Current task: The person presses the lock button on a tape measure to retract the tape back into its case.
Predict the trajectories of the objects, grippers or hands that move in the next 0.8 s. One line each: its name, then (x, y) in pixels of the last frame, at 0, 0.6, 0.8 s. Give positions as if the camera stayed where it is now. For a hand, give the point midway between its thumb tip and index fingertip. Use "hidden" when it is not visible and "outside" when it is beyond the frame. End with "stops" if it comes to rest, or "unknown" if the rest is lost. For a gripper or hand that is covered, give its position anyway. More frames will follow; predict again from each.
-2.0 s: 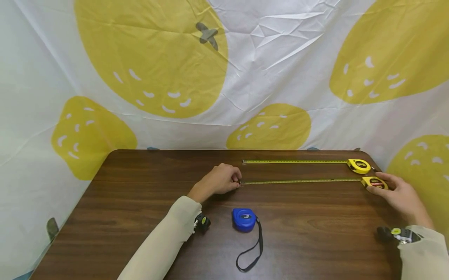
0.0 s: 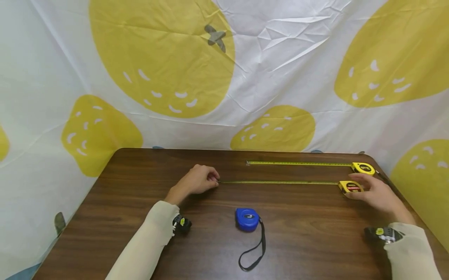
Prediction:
yellow tape measure with red label: (351, 187) (341, 188) (337, 188)
left hand: (221, 179) (211, 177) (208, 177)
right hand: (343, 181) (332, 185) (328, 185)

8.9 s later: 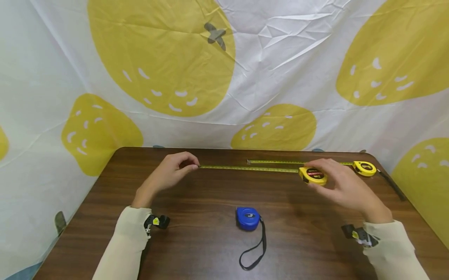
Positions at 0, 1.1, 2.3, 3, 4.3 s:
yellow tape measure with red label: (314, 176) (301, 178) (287, 183) (277, 187) (264, 197)
left hand: (202, 165) (210, 168) (221, 172) (229, 178) (242, 188)
right hand: (304, 174) (293, 177) (280, 181) (271, 185) (258, 196)

